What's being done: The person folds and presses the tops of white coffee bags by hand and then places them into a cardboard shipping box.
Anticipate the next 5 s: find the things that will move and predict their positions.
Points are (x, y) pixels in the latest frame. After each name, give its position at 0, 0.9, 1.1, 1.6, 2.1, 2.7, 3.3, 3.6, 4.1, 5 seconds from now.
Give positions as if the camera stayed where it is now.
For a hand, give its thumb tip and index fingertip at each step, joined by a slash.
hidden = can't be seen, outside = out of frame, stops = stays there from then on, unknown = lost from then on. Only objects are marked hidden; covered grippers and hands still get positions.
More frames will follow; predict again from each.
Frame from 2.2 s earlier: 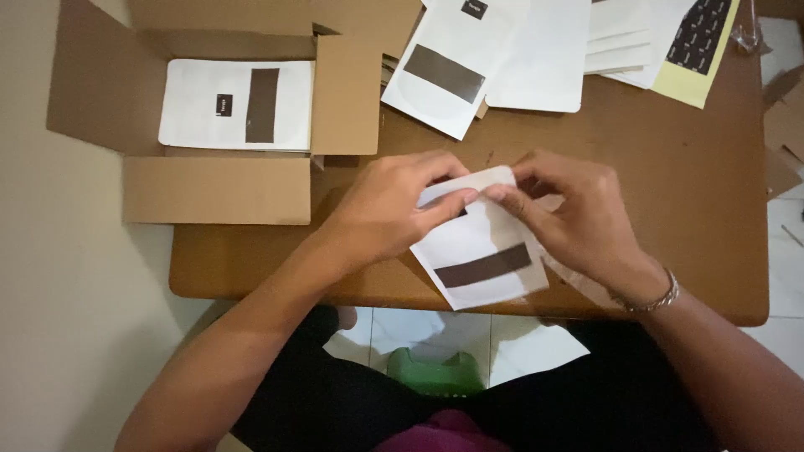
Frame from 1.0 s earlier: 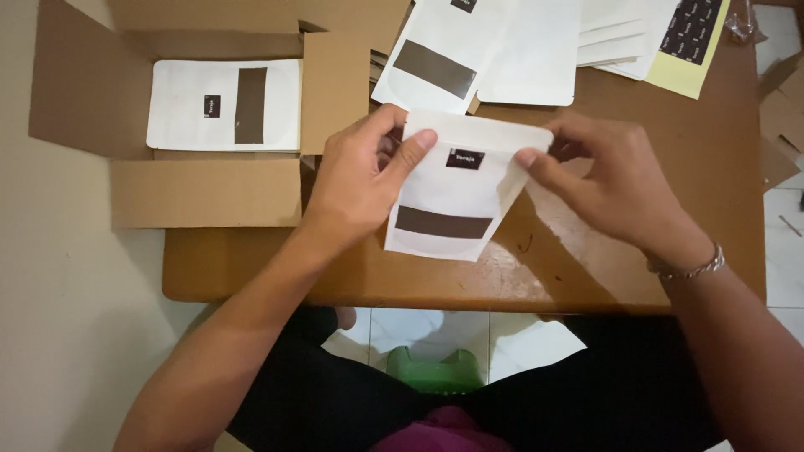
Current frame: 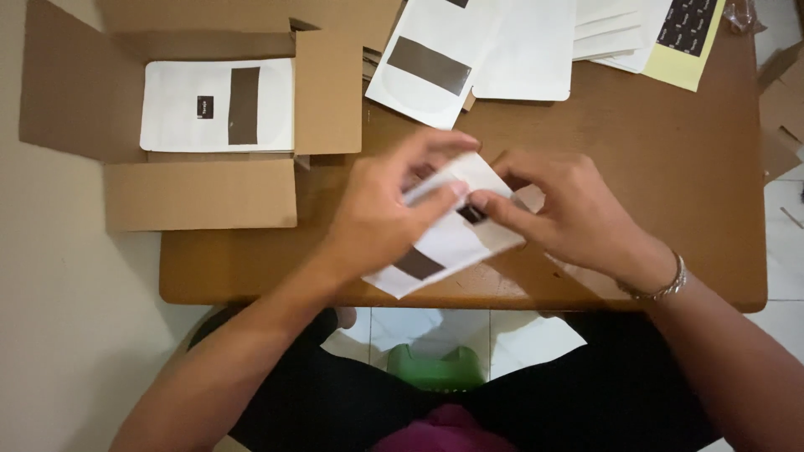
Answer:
white coffee bag with window and black label: (442, 229) (448, 196) (455, 184) (455, 225) (469, 226) (465, 220) (443, 238) (467, 197) (463, 228) hidden
left hand: (458, 189)/(471, 144) (428, 145)/(415, 92) (418, 142)/(421, 96) (447, 190)/(440, 179) (445, 190)/(440, 185) (440, 183)/(440, 170) (447, 197)/(435, 193) (420, 164)/(400, 169) (449, 188)/(439, 192) unknown
right hand: (477, 205)/(478, 195) (498, 186)/(501, 175) (516, 158)/(525, 163) (495, 176)/(505, 179) (498, 187)/(500, 171) (507, 179)/(514, 172) (484, 189)/(489, 184) (528, 141)/(538, 148) (491, 189)/(511, 193) (494, 194)/(483, 179)

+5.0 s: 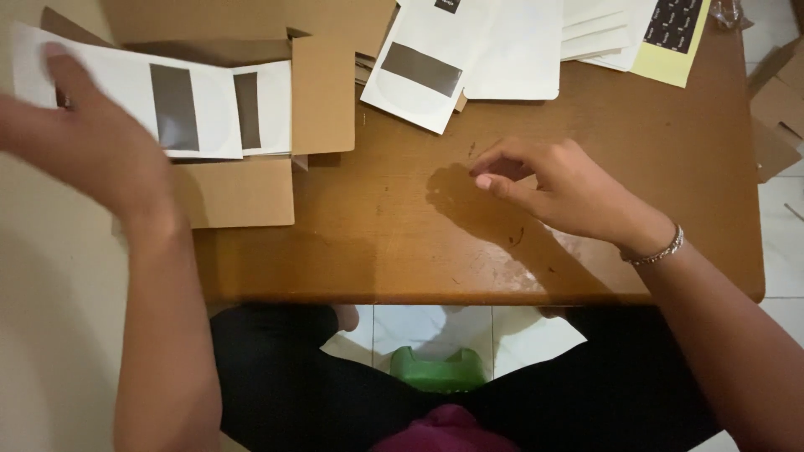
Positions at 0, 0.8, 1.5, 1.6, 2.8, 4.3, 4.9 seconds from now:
white coffee bag with window and black label: (431, 45) (431, 45) (431, 45) (432, 46) (453, 178) (479, 196) (474, 205)
right hand: (479, 184)/(470, 171) (473, 209)/(472, 200) (466, 215)/(468, 204) (466, 217)/(469, 205) (489, 144)/(492, 112) (501, 135)/(512, 102) (495, 151)/(496, 121)

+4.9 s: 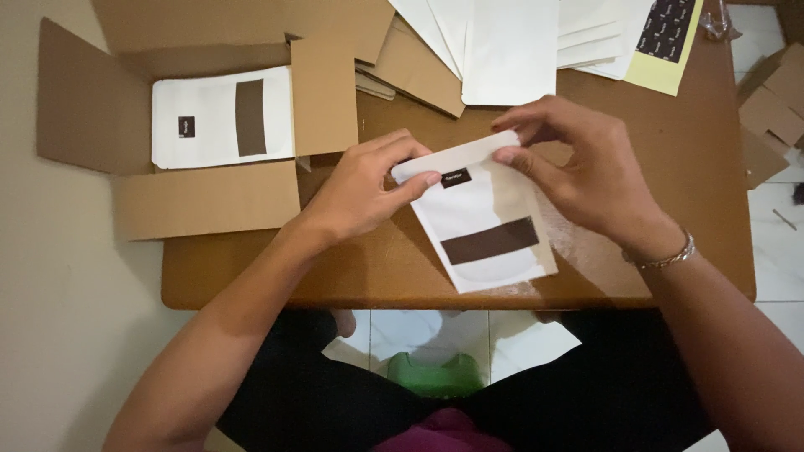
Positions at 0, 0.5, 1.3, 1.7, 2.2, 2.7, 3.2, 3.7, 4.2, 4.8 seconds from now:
white coffee bag with window and black label: (475, 212) (449, 200) (451, 197) (459, 207) (462, 221) (443, 172) (483, 214) (453, 193) (468, 234) (452, 225)
left hand: (435, 176)/(433, 176) (423, 159)/(417, 158) (426, 158)/(418, 154) (433, 179)/(432, 171) (445, 186)/(434, 182) (417, 138)/(407, 143) (456, 183)/(441, 185) (424, 148)/(416, 155) (456, 186)/(439, 186) (417, 174)/(410, 177)
right hand: (494, 159)/(495, 130) (496, 164)/(492, 129) (491, 165)/(498, 153) (499, 158)/(510, 160) (485, 185)/(489, 171) (505, 149)/(509, 126) (485, 180)/(494, 143) (498, 161)/(510, 118) (473, 198)/(475, 161) (495, 168)/(498, 145)

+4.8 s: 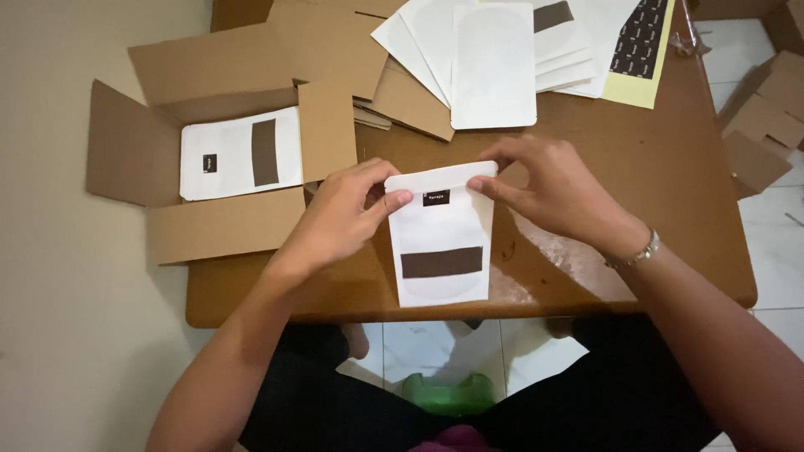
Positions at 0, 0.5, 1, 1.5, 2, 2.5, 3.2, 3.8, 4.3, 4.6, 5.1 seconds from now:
white coffee bag with window and black label: (441, 235) (423, 252) (432, 260) (449, 307) (437, 289) (447, 265) (447, 266) (450, 273) (442, 267) (446, 264) (450, 285)
left hand: (406, 190)/(401, 194) (423, 202)/(425, 179) (412, 219)/(403, 175) (427, 281)/(395, 281) (450, 254)/(417, 250) (442, 217)/(421, 231) (438, 201)/(428, 215) (407, 205)/(418, 232) (429, 209)/(423, 228) (426, 210)/(418, 232) (443, 217)/(435, 244)
right hand: (477, 182)/(479, 162) (448, 197)/(455, 188) (471, 205)/(477, 201) (500, 262)/(500, 261) (455, 241)/(472, 257) (457, 218)/(479, 242) (460, 221)/(467, 238) (459, 223)/(470, 234) (463, 225)/(473, 227) (472, 217)/(480, 190) (461, 237)/(460, 206)

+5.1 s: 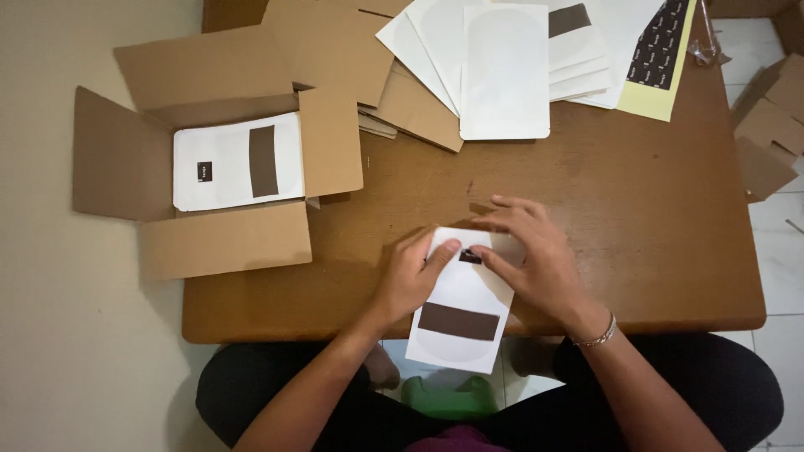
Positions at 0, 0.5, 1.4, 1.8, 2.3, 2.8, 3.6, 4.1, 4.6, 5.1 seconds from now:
white coffee bag with window and black label: (462, 299) (467, 291) (464, 301) (463, 285) (462, 286) (460, 285) (455, 285) (449, 274) (452, 279) (457, 291)
left hand: (456, 231)/(446, 255) (454, 232)/(441, 249) (468, 245)/(452, 255) (453, 224)/(446, 242) (452, 232)/(447, 244) (436, 227)/(435, 247) (439, 227)/(437, 244) (426, 218)/(426, 237) (436, 224)/(430, 242) (457, 228)/(435, 254)
right hand: (474, 250)/(474, 219) (482, 249)/(480, 219) (477, 256)/(474, 226) (491, 242)/(496, 203) (478, 239)/(484, 245) (485, 233)/(491, 233) (472, 238)/(481, 241) (459, 237)/(468, 241) (470, 230)/(475, 235) (467, 241)/(478, 247)

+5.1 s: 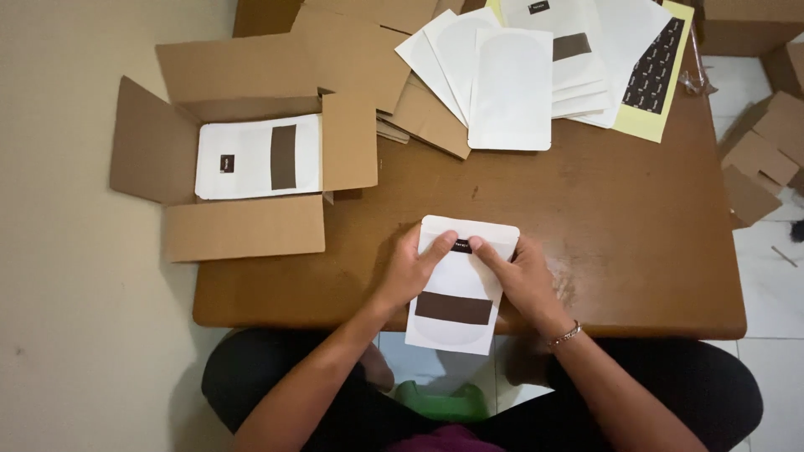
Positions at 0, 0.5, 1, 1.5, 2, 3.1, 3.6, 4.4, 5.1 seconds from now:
white coffee bag with window and black label: (457, 284) (475, 273) (459, 261) (469, 261) (483, 251) (468, 267) (470, 264) (443, 270) (440, 271)
left hand: (461, 221)/(439, 246) (458, 223)/(453, 240) (443, 215)/(426, 223) (441, 222)/(431, 234) (431, 219)/(424, 220) (446, 225)/(439, 228) (441, 218)/(437, 221) (434, 213)/(437, 228) (431, 211)/(428, 229)
right hand: (468, 239)/(477, 247) (493, 223)/(491, 222) (460, 218)/(473, 221) (492, 212)/(487, 212) (514, 198)/(508, 201) (489, 219)/(489, 225) (484, 219)/(484, 224) (474, 236)/(479, 234) (477, 236)/(483, 234)

